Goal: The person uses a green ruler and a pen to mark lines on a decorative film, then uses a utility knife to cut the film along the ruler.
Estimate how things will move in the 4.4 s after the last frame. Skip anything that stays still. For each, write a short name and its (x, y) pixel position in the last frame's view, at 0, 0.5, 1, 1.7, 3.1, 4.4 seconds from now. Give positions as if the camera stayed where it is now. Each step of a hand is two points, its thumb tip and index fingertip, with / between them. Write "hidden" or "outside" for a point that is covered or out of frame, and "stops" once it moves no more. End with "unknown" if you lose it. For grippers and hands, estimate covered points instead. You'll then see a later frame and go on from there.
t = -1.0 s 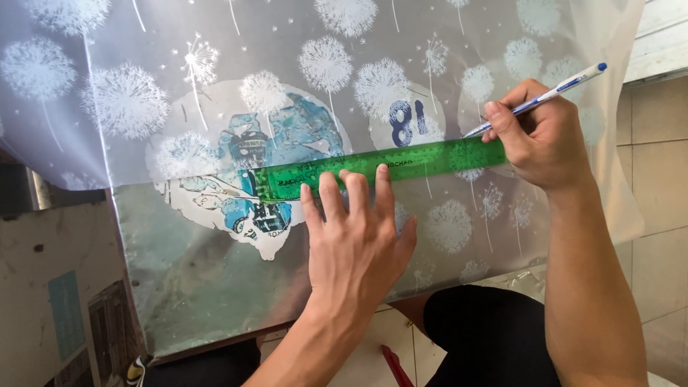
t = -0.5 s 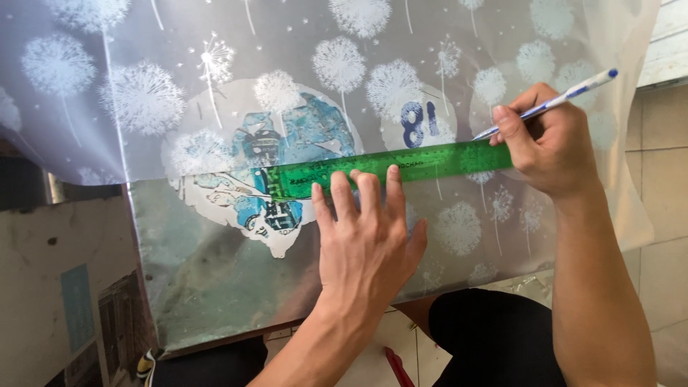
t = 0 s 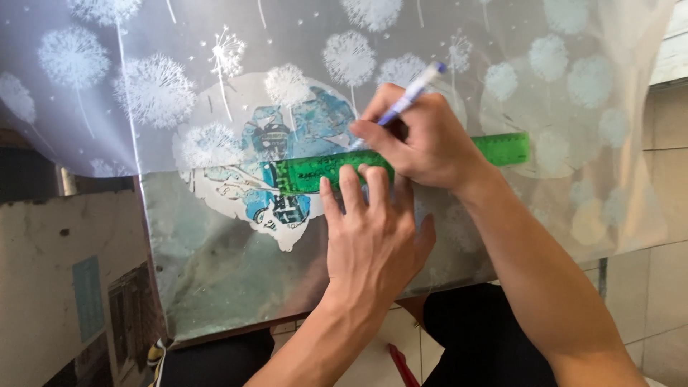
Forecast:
green plastic ruler: (402, 163) (404, 164) (402, 163) (402, 163) (404, 163) (390, 263)
blue and white pen: (398, 108) (453, 104) (536, 103) (501, 100) (443, 101) (539, 260)
left hand: (417, 213)/(387, 179) (425, 217)/(399, 167) (418, 215)/(399, 165) (424, 218)/(399, 162) (418, 218)/(395, 164) (398, 304)/(374, 262)
right hand: (354, 128)/(367, 135) (404, 122)/(413, 129) (487, 114)/(491, 129) (453, 116)/(462, 128) (398, 124)/(403, 132) (512, 259)/(514, 228)

